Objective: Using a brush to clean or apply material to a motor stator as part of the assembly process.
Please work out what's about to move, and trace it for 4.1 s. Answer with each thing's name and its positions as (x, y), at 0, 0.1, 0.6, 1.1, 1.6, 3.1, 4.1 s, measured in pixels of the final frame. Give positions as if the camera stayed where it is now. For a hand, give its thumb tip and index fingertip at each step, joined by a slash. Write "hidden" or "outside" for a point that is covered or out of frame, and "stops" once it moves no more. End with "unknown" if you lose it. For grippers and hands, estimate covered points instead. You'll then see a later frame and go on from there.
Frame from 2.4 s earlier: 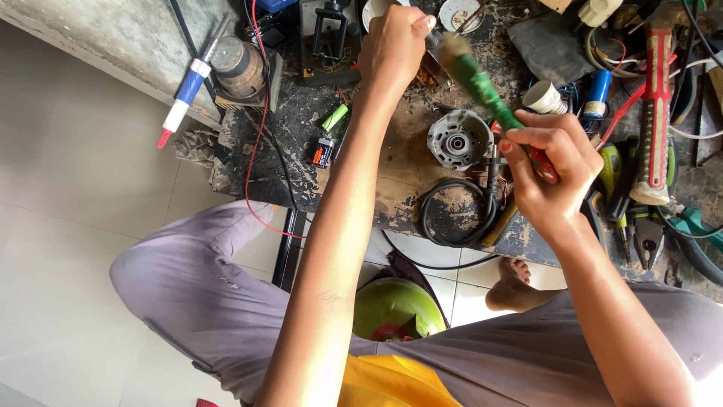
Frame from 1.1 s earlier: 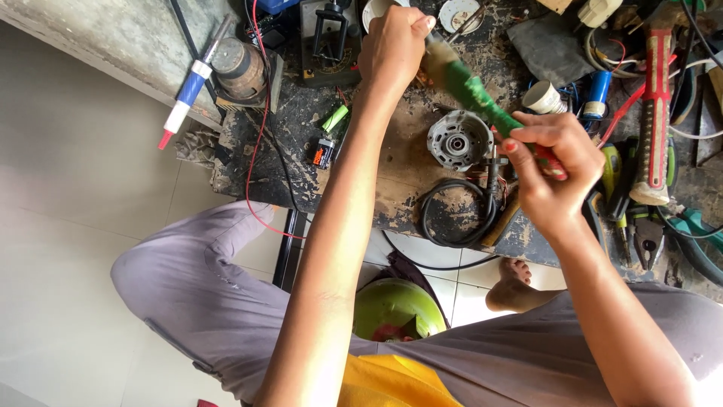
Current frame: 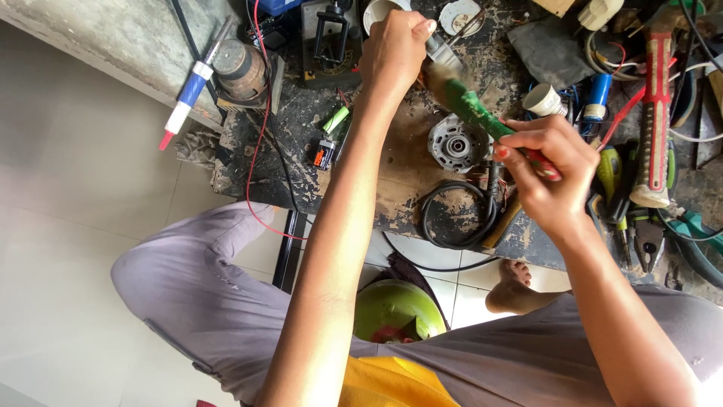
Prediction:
green paintbrush with red handle tip: (486, 119) (486, 129) (493, 111) (505, 105) (502, 111) (497, 119) (499, 117)
left hand: (429, 20)/(416, 49) (429, 20)/(417, 48) (429, 20)/(424, 47) (428, 19)/(419, 48) (429, 19)/(422, 46) (429, 23)/(430, 35) (429, 20)/(422, 48)
right hand: (500, 141)/(506, 143) (502, 144)/(508, 150) (506, 138)/(515, 140) (511, 132)/(516, 133) (504, 135)/(511, 135) (517, 134)/(524, 137) (508, 135)/(514, 137)

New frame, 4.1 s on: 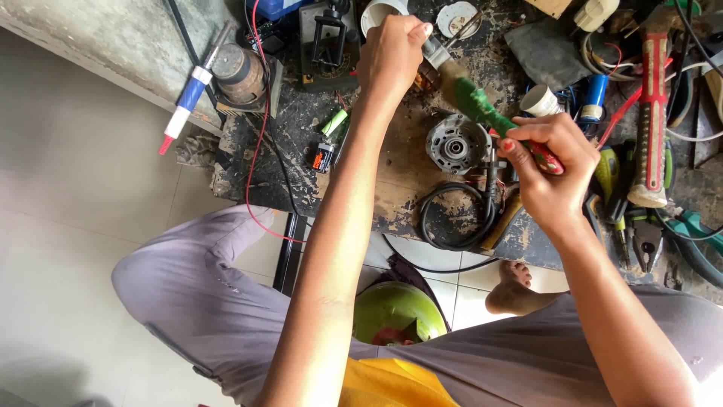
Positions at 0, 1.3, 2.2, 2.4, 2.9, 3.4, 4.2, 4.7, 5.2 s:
green paintbrush with red handle tip: (496, 119) (493, 126) (497, 129) (505, 118) (529, 105) (494, 124) (516, 118) stops
left hand: (426, 23)/(419, 51) (424, 26)/(428, 32) (425, 25)/(427, 38) (424, 24)/(424, 49) (423, 26)/(427, 38) (425, 28)/(426, 44) (426, 25)/(422, 54) (424, 26)/(425, 45) (425, 26)/(423, 51)
right hand: (505, 136)/(511, 138) (509, 141)/(515, 139) (518, 136)/(524, 135) (519, 129)/(527, 130) (538, 117)/(549, 123) (516, 136)/(522, 138) (540, 124)/(545, 123) (542, 126)/(547, 125) (541, 125)/(543, 117)

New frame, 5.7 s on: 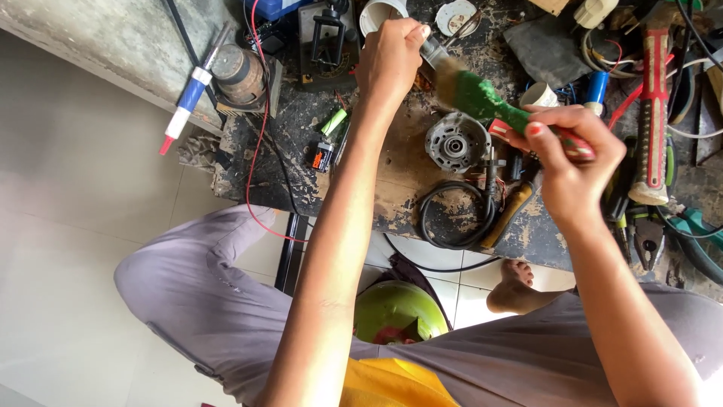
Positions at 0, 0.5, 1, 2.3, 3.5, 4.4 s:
green paintbrush with red handle tip: (511, 115) (500, 121) (501, 124) (501, 120) (498, 124) (500, 128)
right hand: (529, 125)/(529, 124) (514, 132)/(517, 132) (519, 132)/(520, 132) (518, 133)/(519, 133) (510, 136)/(512, 136) (522, 134)/(523, 133)

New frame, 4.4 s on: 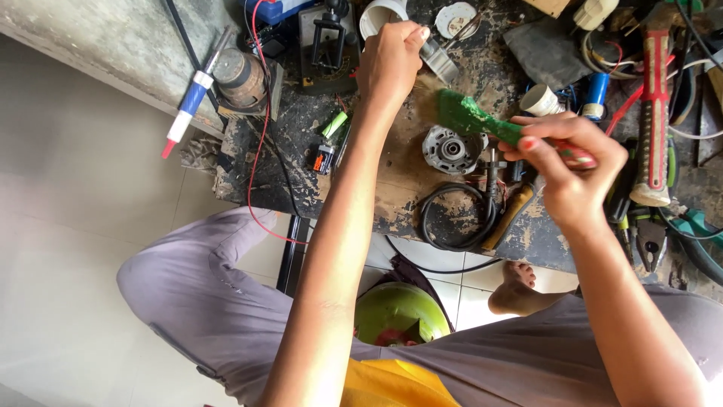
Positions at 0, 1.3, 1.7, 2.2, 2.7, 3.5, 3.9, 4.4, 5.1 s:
right hand: (523, 136)/(524, 135) (521, 134)/(524, 136) (519, 136)/(520, 135) (511, 139)/(514, 138) (522, 138)/(522, 137) (506, 144)/(509, 142) (510, 145)/(513, 144) (512, 137)/(516, 137) (516, 139)/(518, 140)

